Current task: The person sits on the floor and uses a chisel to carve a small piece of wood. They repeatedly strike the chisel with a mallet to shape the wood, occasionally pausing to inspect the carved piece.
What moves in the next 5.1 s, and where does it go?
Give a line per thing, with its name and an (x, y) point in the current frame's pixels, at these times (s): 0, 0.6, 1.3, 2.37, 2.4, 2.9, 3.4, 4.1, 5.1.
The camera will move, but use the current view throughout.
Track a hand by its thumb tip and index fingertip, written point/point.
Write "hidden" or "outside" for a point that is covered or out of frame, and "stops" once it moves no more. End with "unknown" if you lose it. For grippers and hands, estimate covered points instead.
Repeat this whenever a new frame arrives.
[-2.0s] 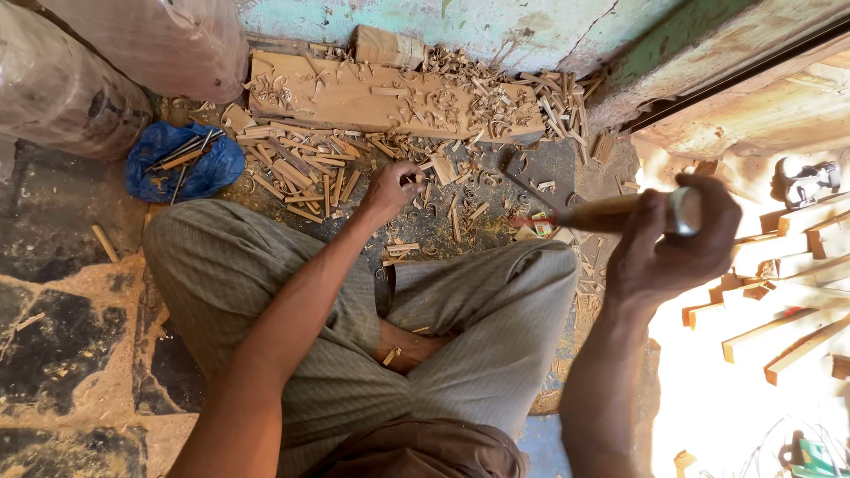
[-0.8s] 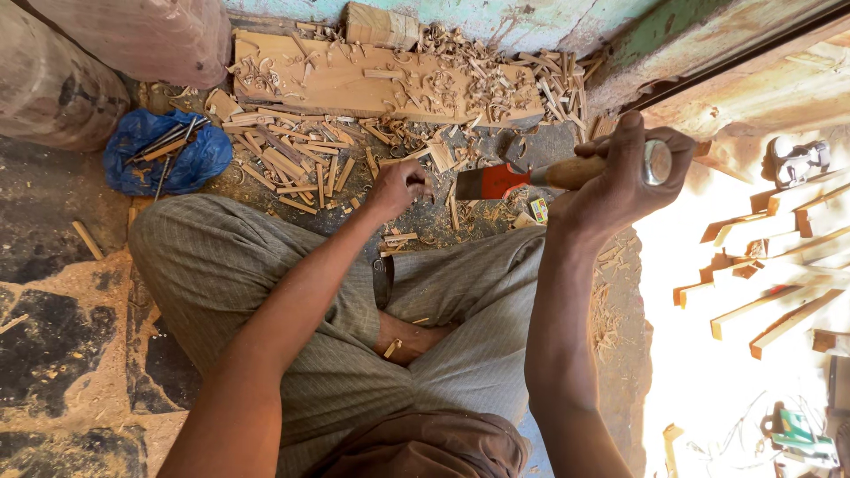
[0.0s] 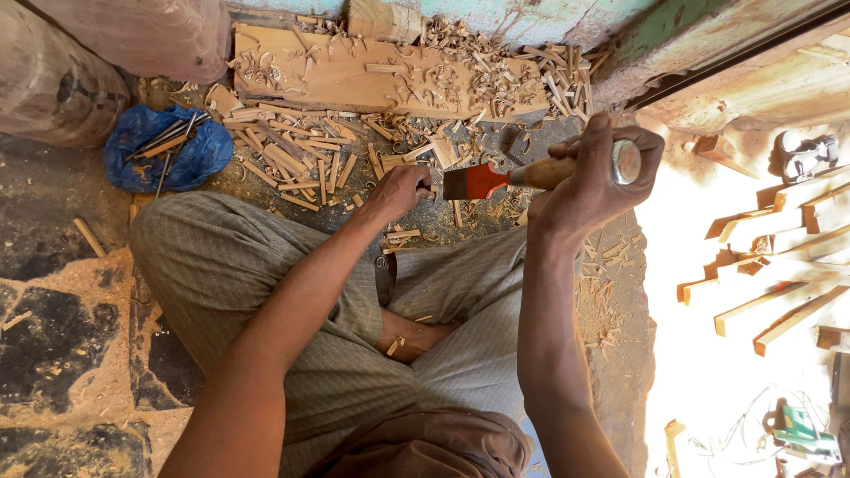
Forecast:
red-bladed chisel with wooden handle: (521, 177) (508, 178) (497, 176) (491, 179) stops
right hand: (605, 119)/(609, 139) (587, 120)/(591, 140) (557, 112)/(560, 135) (549, 120)/(555, 144) (549, 120)/(554, 144) (543, 122)/(548, 146) (544, 114)/(548, 136) stops

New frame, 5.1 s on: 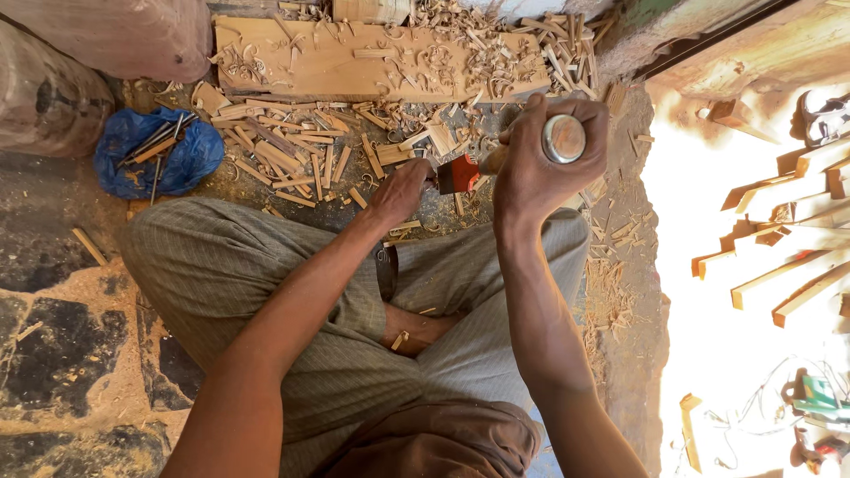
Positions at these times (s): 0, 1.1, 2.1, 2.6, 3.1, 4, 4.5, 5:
red-bladed chisel with wooden handle: (487, 166) (504, 168) (480, 179) (464, 202) (564, 184) (481, 168) stops
small pale wooden peg: (430, 179) (439, 185) hidden hidden (432, 152) (408, 116) (421, 121) (423, 131)
thin brown wooden stick: hidden hidden hidden hidden hidden hidden (490, 137) (508, 137)
left hand: (412, 180)/(424, 177) (429, 187)/(433, 186) (439, 180)/(436, 179) (441, 137)/(439, 139) (430, 152)/(430, 142) (397, 114)/(404, 99) (410, 117)/(413, 103) (413, 130)/(416, 115)
right hand: (540, 97)/(542, 119) (540, 104)/(549, 114) (528, 107)/(554, 105) (508, 124)/(525, 122) (686, 166)/(686, 182) (504, 176)/(508, 170) (476, 142)/(478, 131) (500, 153)/(494, 157)

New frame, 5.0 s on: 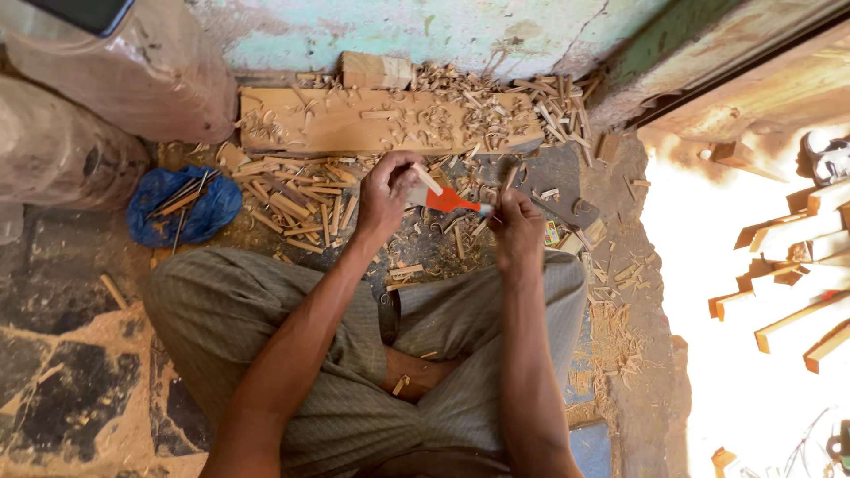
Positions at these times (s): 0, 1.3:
small pale wooden peg: (426, 178) (351, 175)
left hand: (416, 177)/(419, 163) (371, 176)/(366, 171)
right hand: (501, 197)/(495, 200) (409, 235)/(417, 216)

